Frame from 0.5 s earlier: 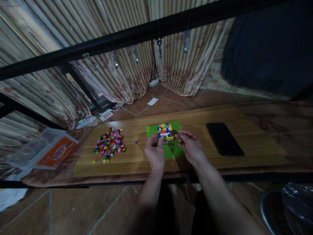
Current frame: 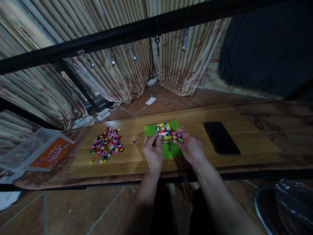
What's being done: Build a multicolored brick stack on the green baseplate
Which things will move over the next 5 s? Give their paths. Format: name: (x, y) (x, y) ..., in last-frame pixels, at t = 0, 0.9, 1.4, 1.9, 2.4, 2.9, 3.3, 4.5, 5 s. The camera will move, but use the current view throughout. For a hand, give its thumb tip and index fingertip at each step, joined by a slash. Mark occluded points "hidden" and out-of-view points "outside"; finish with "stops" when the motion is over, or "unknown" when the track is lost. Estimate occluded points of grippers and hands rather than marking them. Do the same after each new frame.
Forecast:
small purple brick: (179, 135) (181, 137) (164, 144) (164, 143) (161, 135) (160, 134) hidden hidden hidden
left hand: (160, 136)/(159, 133) (156, 140)/(159, 132) (164, 150)/(165, 142) (162, 146)/(163, 142) (155, 139)/(155, 133) (158, 135)/(159, 134) (160, 134)/(159, 132) unknown
right hand: (180, 133)/(178, 131) (181, 135)/(184, 133) (167, 144)/(167, 142) (164, 143)/(164, 142) (165, 136)/(161, 135) (164, 136)/(161, 134) (173, 132)/(170, 130) (176, 136)/(176, 134) (178, 137)/(177, 137)

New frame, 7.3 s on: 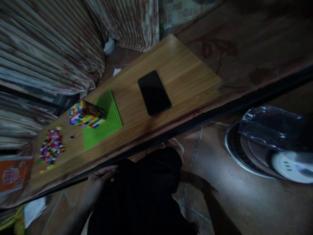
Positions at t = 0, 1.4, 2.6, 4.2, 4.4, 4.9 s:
left hand: (117, 171)/(117, 168) (63, 136)/(65, 127) (77, 121)/(73, 114) (74, 121)/(80, 114) (76, 122)/(81, 115) (62, 120)/(74, 114)
right hand: (198, 164)/(199, 161) (66, 122)/(71, 121) (79, 118)/(87, 103) (77, 117)/(85, 113) (80, 117)/(85, 115) (78, 106)/(91, 108)

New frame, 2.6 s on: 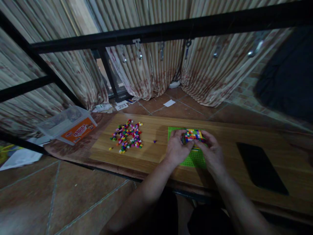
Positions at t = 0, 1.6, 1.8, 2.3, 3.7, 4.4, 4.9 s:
left hand: (193, 141)/(188, 132) (188, 138)/(187, 133) (188, 139)/(189, 135) (186, 133)/(183, 131) (212, 137)/(200, 133) (123, 157)/(111, 145) (129, 147)/(129, 140)
right hand: (195, 140)/(200, 131) (193, 137)/(189, 134) (193, 138)/(188, 135) (218, 138)/(204, 137) (183, 156)/(188, 145) (137, 156)/(144, 138) (128, 142)/(129, 130)

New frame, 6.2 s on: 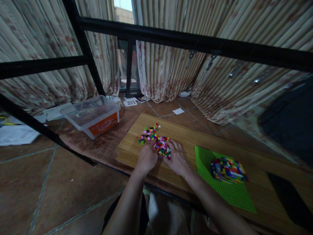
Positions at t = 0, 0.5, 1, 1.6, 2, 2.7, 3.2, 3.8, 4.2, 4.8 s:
small white brick: hidden hidden hidden hidden (168, 146) (219, 152) (246, 155) (229, 155) stops
left hand: (152, 150)/(157, 144) (148, 146)/(151, 144) (143, 145)/(144, 141) (148, 145)/(151, 140) (153, 146)/(157, 146) (181, 146)/(183, 145) (218, 158)/(219, 152) (224, 157)/(225, 154) stops
right hand: (160, 156)/(165, 142) (162, 138)/(159, 136) (160, 137)/(158, 139) (160, 132)/(157, 133) (168, 146)/(166, 145) (221, 154)/(218, 147) (248, 157)/(243, 154) (231, 156)/(225, 153) (230, 156)/(224, 154) (232, 158)/(222, 154)

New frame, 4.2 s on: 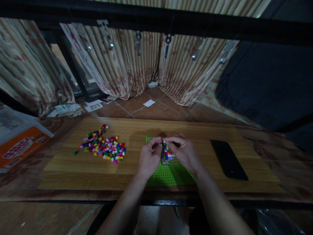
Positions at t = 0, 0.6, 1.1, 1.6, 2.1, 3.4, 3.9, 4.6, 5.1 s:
handful of multicolored bricks: hidden hidden hidden hidden hidden hidden hidden (122, 144) (132, 150)
left hand: (162, 145)/(165, 141) (162, 146)/(167, 141) (155, 145)/(160, 140) (112, 146)/(118, 141) (124, 147)/(124, 145) (130, 144)/(129, 145) (127, 142)/(127, 144) (121, 134)/(122, 140) (131, 140)/(135, 142)
right hand: (167, 142)/(161, 141) (168, 143)/(158, 143) (171, 142)/(161, 142) (170, 158)/(170, 138) (167, 159)/(168, 138) (182, 145)/(183, 134) (141, 168)/(135, 163) (141, 155)/(136, 149) (139, 154)/(134, 150)

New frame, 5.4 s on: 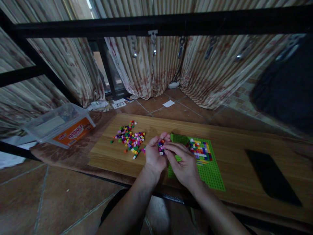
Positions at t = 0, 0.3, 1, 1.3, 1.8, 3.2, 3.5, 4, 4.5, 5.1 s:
handful of multicolored bricks: (161, 148) (150, 143) (123, 187) (128, 179) (137, 165) (117, 159) (120, 159) (127, 156) stops
left hand: (159, 138)/(165, 137) (148, 133)/(152, 131) (125, 174)/(126, 176) (131, 165)/(131, 167) (135, 151)/(139, 151) (114, 152)/(115, 151) (117, 150)/(119, 149) (125, 149)/(126, 148) (124, 147)/(127, 146) (124, 146)/(126, 145)
right hand: (168, 151)/(162, 148) (172, 150)/(168, 143) (140, 152)/(141, 149) (141, 150)/(142, 151) (132, 148)/(136, 154) (137, 142)/(141, 139) (136, 143)/(142, 141) (137, 144)/(141, 142) (137, 144)/(138, 143) (137, 143)/(138, 143)

